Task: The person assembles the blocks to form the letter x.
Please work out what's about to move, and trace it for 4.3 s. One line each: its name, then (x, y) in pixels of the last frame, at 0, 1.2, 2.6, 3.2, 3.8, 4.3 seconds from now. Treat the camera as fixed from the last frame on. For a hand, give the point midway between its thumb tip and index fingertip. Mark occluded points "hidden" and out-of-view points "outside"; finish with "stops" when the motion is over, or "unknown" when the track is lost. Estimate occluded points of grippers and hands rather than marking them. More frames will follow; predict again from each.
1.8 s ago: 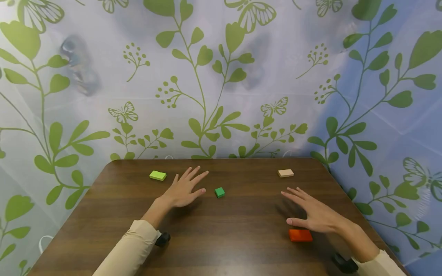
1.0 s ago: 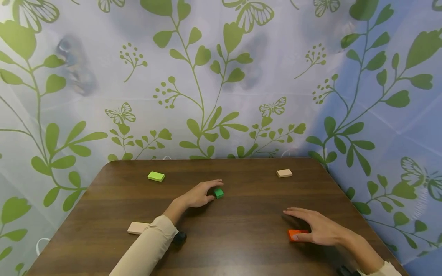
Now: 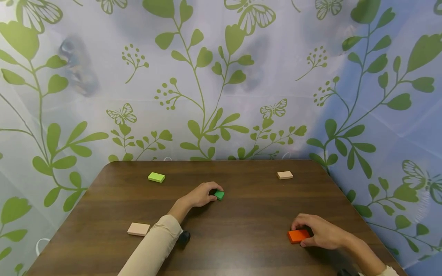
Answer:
orange rectangular block: (299, 236) (291, 233) (271, 217) (264, 211) (258, 209) (255, 208)
right hand: (300, 240) (293, 238) (272, 221) (266, 215) (260, 213) (257, 212)

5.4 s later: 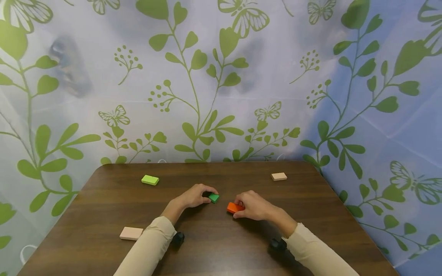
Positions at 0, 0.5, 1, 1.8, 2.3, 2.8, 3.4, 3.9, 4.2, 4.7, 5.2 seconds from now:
orange rectangular block: (235, 209) (229, 207) (226, 205) (223, 203) stops
left hand: (218, 199) (218, 199) (218, 199) (218, 200) (218, 200) (218, 200) (217, 200) (216, 193) (209, 188) (179, 187) (147, 209)
right hand: (237, 213) (231, 211) (228, 209) (226, 209) (225, 208) (223, 206) (223, 205) (224, 202) (224, 199) (221, 198) (219, 199)

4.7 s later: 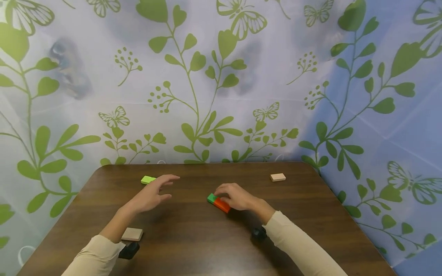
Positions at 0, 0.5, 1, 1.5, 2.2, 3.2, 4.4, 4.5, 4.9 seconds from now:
pale wooden block: (132, 234) (132, 234) (132, 234) (132, 233) (134, 221) (143, 210) (157, 208) (159, 207) (165, 207)
left hand: (178, 188) (147, 209) (139, 228) (138, 235) (139, 223) (148, 212) (161, 209) (163, 209) (169, 208)

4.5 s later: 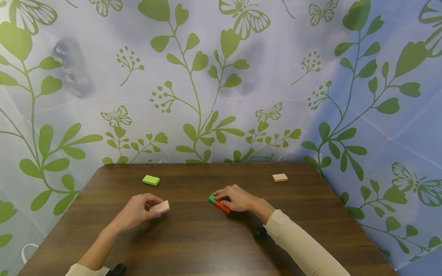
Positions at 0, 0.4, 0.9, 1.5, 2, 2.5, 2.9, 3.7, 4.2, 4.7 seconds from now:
pale wooden block: (160, 208) (166, 207) (171, 207) (172, 207) (177, 206) (180, 207) (184, 206) (192, 206) (199, 207) (203, 207)
left hand: (165, 209) (171, 209) (175, 209) (177, 209) (181, 208) (185, 209) (189, 209) (197, 209) (205, 210) (207, 211)

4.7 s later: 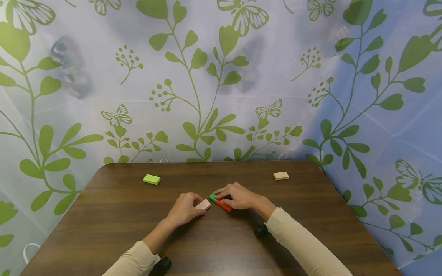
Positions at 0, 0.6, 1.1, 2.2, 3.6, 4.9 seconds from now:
left hand: (207, 209) (211, 209) (213, 208) (213, 208) (219, 204) (220, 205)
right hand: (220, 200) (220, 200) (220, 200) (220, 201) (227, 194) (249, 184)

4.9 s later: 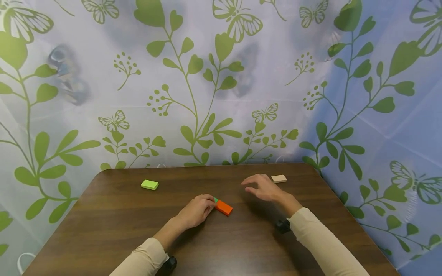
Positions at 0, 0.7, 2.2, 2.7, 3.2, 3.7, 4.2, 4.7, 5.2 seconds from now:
pale wooden block: (279, 179) (279, 179) (279, 179) (275, 178) (275, 180) (270, 177) (258, 178) (251, 180) (242, 182)
right hand: (247, 187) (259, 179) (276, 177) (278, 178) (280, 180) (274, 176) (262, 178) (255, 180) (245, 183)

